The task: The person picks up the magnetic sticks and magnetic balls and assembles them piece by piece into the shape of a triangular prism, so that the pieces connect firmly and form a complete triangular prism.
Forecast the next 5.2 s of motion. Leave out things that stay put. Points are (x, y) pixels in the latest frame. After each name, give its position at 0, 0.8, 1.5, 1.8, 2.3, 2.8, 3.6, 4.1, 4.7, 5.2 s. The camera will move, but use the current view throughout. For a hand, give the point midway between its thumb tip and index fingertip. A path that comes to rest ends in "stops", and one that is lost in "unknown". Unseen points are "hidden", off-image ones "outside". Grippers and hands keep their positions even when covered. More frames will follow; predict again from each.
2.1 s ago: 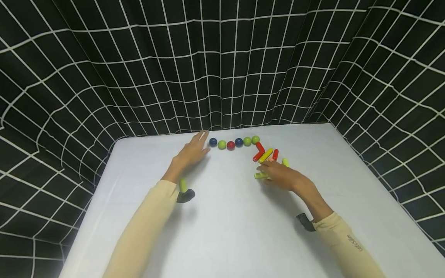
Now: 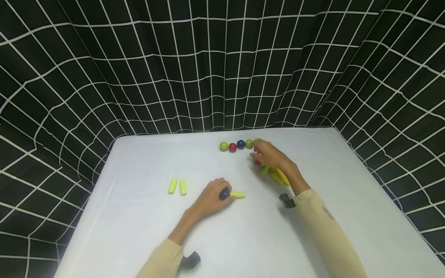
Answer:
green magnetic ball: (257, 141) (258, 142) (260, 140) (262, 141) (248, 193) (250, 196) stops
short lime magnetic stick: (276, 178) (276, 178) (276, 178) (276, 178) (276, 178) (268, 179) (256, 180) (248, 183) stops
right hand: (254, 153) (262, 141) (264, 139) (265, 143) (251, 193) (265, 186) (258, 181) (250, 182) (255, 146) (250, 151)

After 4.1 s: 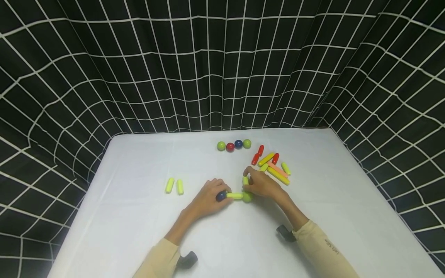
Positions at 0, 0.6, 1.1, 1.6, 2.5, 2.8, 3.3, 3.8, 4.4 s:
green magnetic ball: (247, 144) (247, 144) (245, 151) (243, 171) (244, 173) (244, 173) (244, 173) (231, 175) (233, 175)
short lime magnetic stick: (179, 186) (179, 186) (179, 186) (179, 186) hidden hidden (220, 182) (228, 183) (229, 185)
left hand: (236, 197) (236, 197) (236, 196) (236, 197) (202, 180) (191, 184) (228, 183) (232, 184) (230, 196)
right hand: (247, 182) (253, 146) (247, 151) (243, 174) (248, 184) (247, 194) (247, 193) (245, 191) (249, 188)

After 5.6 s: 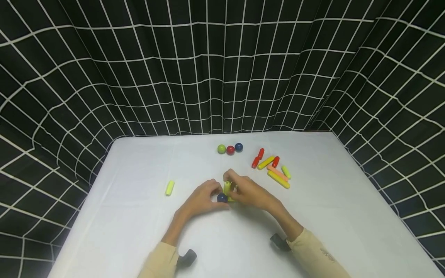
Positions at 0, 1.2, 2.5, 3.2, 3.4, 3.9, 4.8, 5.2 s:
blue magnetic ball: (238, 147) (238, 147) (238, 147) (238, 147) (238, 147) (238, 147) (239, 163) (222, 188)
short lime magnetic stick: (286, 172) hidden (250, 191) stops
right hand: (232, 189) (269, 167) (254, 193) (252, 197) (250, 197) (247, 155) (240, 164) (223, 191)

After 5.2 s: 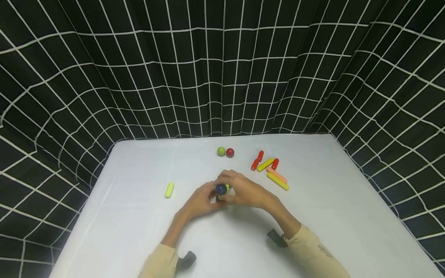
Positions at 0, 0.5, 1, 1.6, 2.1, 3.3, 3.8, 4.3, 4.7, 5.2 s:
red magnetic ball: (230, 153) (230, 153) (230, 153) (232, 155) (239, 164) (250, 187) stops
short red magnetic stick: (275, 164) (275, 164) (275, 164) (275, 164) (275, 164) (275, 164) (279, 167) (283, 168) (243, 182) (234, 188)
right hand: (222, 193) (224, 193) (253, 158) (235, 156) (241, 164) (274, 163) (283, 169) (289, 172) (249, 186) (238, 192)

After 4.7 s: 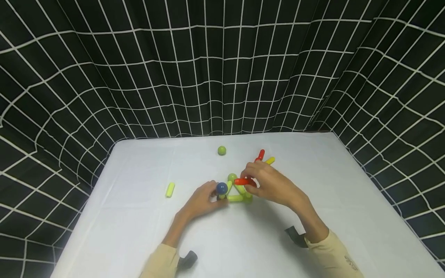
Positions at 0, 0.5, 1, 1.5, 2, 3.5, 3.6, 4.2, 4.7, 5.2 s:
green magnetic ball: (248, 198) (248, 198) (248, 198) (248, 198) (248, 198) (248, 200) (243, 199) (213, 188) (217, 185) (217, 184)
green magnetic ball: (232, 178) (232, 178) (232, 178) (232, 178) (232, 178) (237, 175) (238, 174) (235, 203) (230, 205) (230, 205)
blue magnetic ball: (222, 188) (222, 188) (222, 188) (222, 188) (222, 188) (222, 181) (219, 176) (235, 163) (244, 168) (244, 170)
red magnetic ball: (251, 186) (251, 186) (251, 186) (251, 186) (251, 186) (250, 183) (248, 183) (213, 175) (216, 171) (217, 172)
short lime magnetic stick: (235, 198) (235, 198) (235, 198) (235, 198) (235, 198) (234, 195) (232, 193) (225, 185) (229, 184) (229, 184)
short lime magnetic stick: (241, 189) (241, 189) (241, 189) (241, 189) (241, 189) hidden hidden (224, 196) stops
short lime magnetic stick: (229, 185) hidden hidden hidden hidden hidden hidden (235, 190) stops
short lime magnetic stick: (222, 196) (222, 196) (222, 196) (222, 196) (222, 196) (222, 188) (219, 184) (235, 172) (242, 176) (242, 178)
short lime magnetic stick: (249, 193) (249, 193) (249, 193) (249, 193) (249, 193) (248, 192) (245, 192) (213, 183) (217, 178) (217, 179)
short red magnetic stick: (243, 181) (234, 188) (236, 187) (236, 187) (236, 187) (236, 182) (234, 180) (224, 169) (230, 169) (230, 171)
long yellow magnetic stick: (279, 181) (279, 181) (279, 181) (277, 180) (262, 207) (236, 191) (233, 189) (224, 177) (229, 176) (229, 178)
left hand: (230, 199) (229, 199) (229, 199) (230, 198) (230, 198) (225, 191) (224, 189) (227, 185) stops
right hand: (249, 186) (239, 191) (276, 169) (288, 185) (273, 209) (253, 209) (258, 203) (247, 186) stops

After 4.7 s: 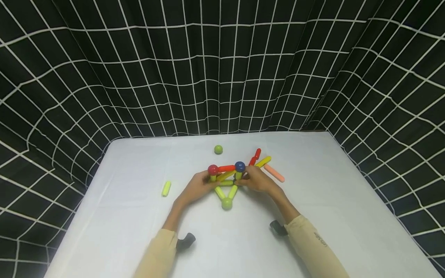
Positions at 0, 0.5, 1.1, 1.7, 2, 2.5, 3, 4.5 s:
green magnetic ball: (218, 150) (218, 150) (218, 150) (218, 150) (218, 150) (218, 150) (218, 150) (250, 161)
short red magnetic stick: (252, 161) (252, 161) (249, 163) (251, 163) (254, 185) (230, 197) (228, 199) (227, 201)
right hand: (240, 183) (242, 184) (253, 165) (253, 166) (256, 188) (232, 201) (234, 202) (252, 164)

